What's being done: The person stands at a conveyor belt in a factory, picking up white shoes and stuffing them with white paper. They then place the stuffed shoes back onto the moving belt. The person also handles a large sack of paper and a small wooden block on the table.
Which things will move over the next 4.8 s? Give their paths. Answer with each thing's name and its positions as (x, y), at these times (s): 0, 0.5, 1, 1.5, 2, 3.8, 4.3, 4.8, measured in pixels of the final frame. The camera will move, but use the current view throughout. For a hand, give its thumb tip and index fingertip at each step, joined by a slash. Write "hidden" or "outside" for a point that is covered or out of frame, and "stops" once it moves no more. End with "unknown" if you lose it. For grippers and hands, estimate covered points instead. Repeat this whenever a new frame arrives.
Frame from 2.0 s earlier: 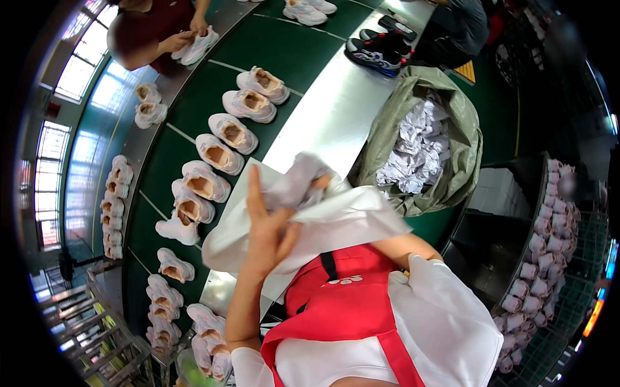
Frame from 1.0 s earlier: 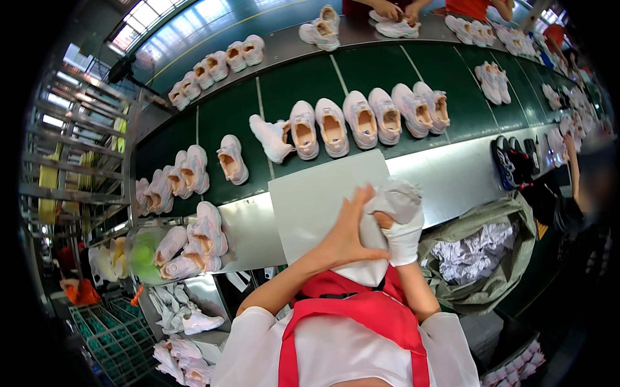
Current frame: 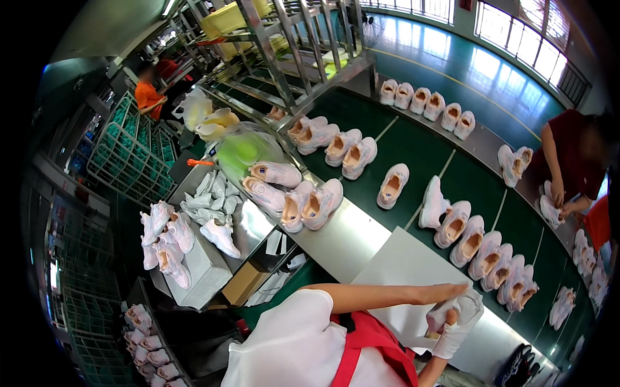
white paper sheet: (455, 309) (458, 289) (472, 289) (496, 275) (496, 274) hidden hidden hidden
white paper sheet: (407, 268) (407, 268) (407, 268) (407, 268) (407, 268) (412, 292) (411, 288) (404, 290)
small wooden block: hidden hidden hidden (440, 334) (440, 334) (430, 310) (430, 306) (448, 313)
white sneaker: (485, 255) (485, 255) (485, 255) (497, 264) (498, 266) (511, 271) stops
left hand: (465, 291)/(465, 300) (470, 293)/(469, 274) (486, 256)/(482, 274) (503, 265)/(507, 257) (493, 271)/(504, 260) (427, 302)/(434, 301) (426, 302)/(432, 300) (429, 290)/(430, 284)
right hand: (446, 310)/(474, 298) (436, 305)/(457, 292) (462, 301)/(476, 294) (494, 279)/(503, 280) (500, 276)/(505, 273) (433, 311)/(435, 308) (430, 308)/(432, 305) (442, 316)/(475, 309)

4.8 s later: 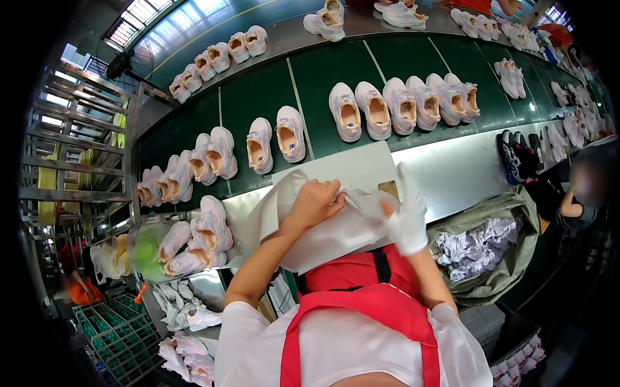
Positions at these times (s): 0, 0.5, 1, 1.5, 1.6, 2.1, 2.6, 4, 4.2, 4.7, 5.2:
white paper sheet: (325, 221) (344, 228) (338, 237) (366, 202) (361, 195) (357, 172) (404, 130) (374, 94) stops
white paper sheet: (354, 162) (354, 162) (354, 162) (354, 162) (354, 162) (354, 162) (354, 162) (354, 162) (354, 162) (333, 196) (327, 198)
small wooden block: (388, 191) (388, 191) (388, 191) (388, 191) (388, 191) (388, 191) (388, 191) (388, 191) (384, 188) (367, 194) (378, 188)
white sneaker: (345, 112) (345, 112) (345, 112) (345, 112) (345, 112) (345, 112) (345, 112) (342, 97) (344, 103) stops
white sneaker: (373, 110) (373, 110) (373, 110) (373, 110) (373, 110) (373, 110) (386, 101) (370, 102) (376, 98) stops
left hand: (342, 199)/(337, 195) (354, 215)/(346, 167) (319, 187)/(354, 198) (354, 191)/(356, 184) (361, 189)/(350, 174) (357, 145)/(355, 149) (381, 101)/(378, 94) (366, 116)/(364, 107) (361, 185)/(361, 180) (354, 193)/(360, 186) (349, 193)/(351, 190)
right hand: (376, 207)/(401, 171) (356, 204)/(360, 187) (353, 256)/(344, 245) (363, 205)/(369, 175) (362, 200)/(372, 166) (345, 208)/(346, 184) (407, 147)/(413, 132) (386, 146)/(398, 136) (381, 193)/(395, 179) (369, 194)/(371, 189) (374, 192)/(380, 186)

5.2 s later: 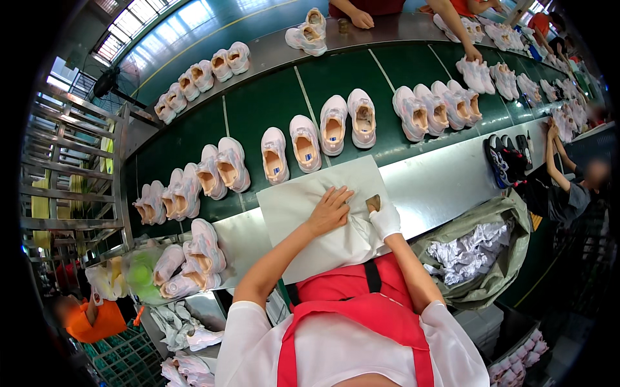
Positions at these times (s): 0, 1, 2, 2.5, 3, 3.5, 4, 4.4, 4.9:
white paper sheet: (325, 221) (366, 232) (328, 208) (336, 159) (347, 121) (342, 117) (351, 106) hidden hidden
white sneaker: (274, 155) (274, 155) (274, 155) (274, 155) (274, 155) (274, 155) (274, 155) (274, 155) (293, 142)
white sneaker: (305, 143) (305, 143) (305, 143) (305, 143) (305, 143) (305, 143) (305, 143) (323, 136) (319, 132)
white sneaker: (333, 125) (333, 125) (333, 125) (333, 125) (343, 122) (345, 123) (351, 121) (369, 117) (369, 117)
white sneaker: (361, 118) (361, 118) (361, 118) (361, 118) (361, 118) (361, 118) (361, 118) (379, 113) (395, 108)
left hand: (345, 211)/(346, 208) (345, 248)/(330, 202) (343, 193)/(337, 186) (340, 135)/(342, 150) (346, 119)/(349, 109) (350, 125)/(351, 113) (352, 119)/(351, 108) (332, 163)/(328, 149) (295, 165)/(291, 154)
right hand: (369, 207)/(375, 201) (362, 226)/(368, 210) (327, 229)/(345, 197) (342, 189)/(351, 157) (352, 146)/(361, 137) (349, 137)/(355, 127) (365, 115)/(367, 106) (390, 109)/(393, 103) (323, 169)/(323, 144)

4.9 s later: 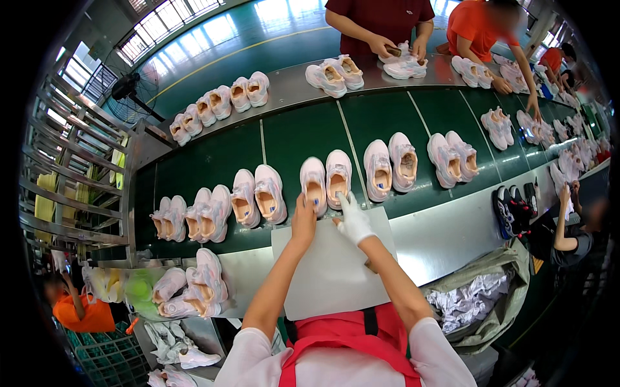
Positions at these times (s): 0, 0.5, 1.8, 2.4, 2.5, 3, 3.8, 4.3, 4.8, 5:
white paper sheet: (334, 266) (334, 266) (345, 271) (345, 292) (346, 292) (366, 298) (348, 316) (391, 280) (364, 286) (363, 272)
crumpled white paper wad: hidden hidden hidden (482, 286) (485, 278) (508, 270) (369, 264) (366, 268) (364, 271) hidden
small wooden block: (371, 265) hidden (380, 257) (385, 262) stops
white sneaker: (313, 186) (354, 168) stops
white sneaker: (339, 179) (356, 176) stops
left hand: (313, 210)/(310, 199) (343, 307)/(352, 287) (345, 266)/(350, 265) (345, 280)/(347, 281) (347, 278)/(349, 279) (364, 295)/(365, 295) (364, 279)/(356, 240) (350, 296)/(337, 257) (340, 250)/(363, 251) (365, 266)/(364, 248)
right hand: (341, 218)/(344, 194) (366, 270)/(366, 253) (376, 264)/(378, 252) (471, 289)/(476, 297) (475, 280)/(477, 292) (493, 295)/(497, 290) (349, 313)/(376, 262) (400, 269)/(406, 256) (345, 306)/(370, 274) (353, 285)/(367, 250)

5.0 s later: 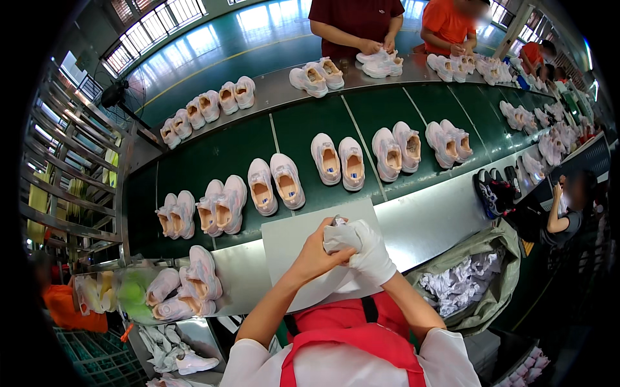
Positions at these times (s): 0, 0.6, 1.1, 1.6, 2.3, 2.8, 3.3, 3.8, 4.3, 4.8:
white paper sheet: (341, 238) (336, 209) (358, 166) (359, 162) (363, 160) (367, 159) (367, 159) (367, 159) hidden hidden
white paper sheet: (291, 242) (291, 242) (291, 242) (291, 242) (291, 242) (291, 242) (291, 242) (322, 256) (313, 259) (300, 258)
small wooden block: (367, 245) (367, 245) (367, 245) (367, 245) (367, 245) (367, 245) (358, 247) (357, 239) (354, 237) (341, 238)
white sneaker: (352, 164) (352, 164) (355, 165) (358, 163) (360, 164) (363, 161) (377, 160) stops
left hand: (344, 238)/(343, 224) (345, 192)/(345, 202) (357, 158)/(357, 153) (356, 161)/(358, 156) (357, 162)/(357, 152) (344, 212)/(345, 191) (334, 269)/(341, 255) (326, 255)/(333, 245) (332, 258)/(338, 250) (336, 240)/(336, 235)
right hand: (334, 259)/(345, 223) (334, 235)/(343, 213) (360, 179)/(366, 175) (354, 176)/(358, 171) (366, 165)/(369, 158) (364, 193)/(369, 176) (358, 247)/(364, 240) (355, 243)/(361, 238) (352, 238)/(358, 233) (343, 238)/(347, 233)

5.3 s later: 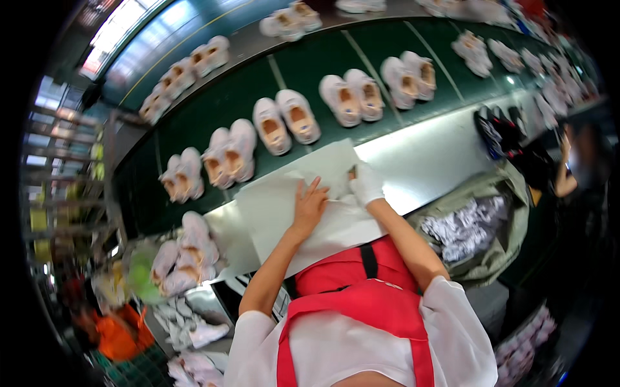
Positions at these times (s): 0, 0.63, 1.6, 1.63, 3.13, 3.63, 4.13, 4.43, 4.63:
white paper sheet: (310, 213) (318, 248) (405, 241) (406, 231) (356, 181) (354, 173) (325, 142) (327, 144) (380, 117)
crumpled white paper wad: hidden (465, 219) (415, 171) (411, 166) hidden hidden hidden hidden hidden
small wooden block: (352, 175) (360, 197) stops
left hand: (323, 199)/(324, 197) (335, 229)/(327, 216) (400, 210)/(403, 201) (403, 201)/(404, 191) (348, 166)/(358, 162) (365, 182)/(344, 162) (333, 138)/(325, 127) (322, 119)/(333, 134) (360, 92)/(366, 98)
right hand: (350, 173)/(353, 171) (448, 221)/(457, 219) (455, 185)/(448, 172) (438, 184)/(430, 169) (347, 212)/(351, 183) (346, 192)/(356, 148) (323, 190)/(319, 155) (340, 176)/(348, 150) (386, 139)/(392, 127)

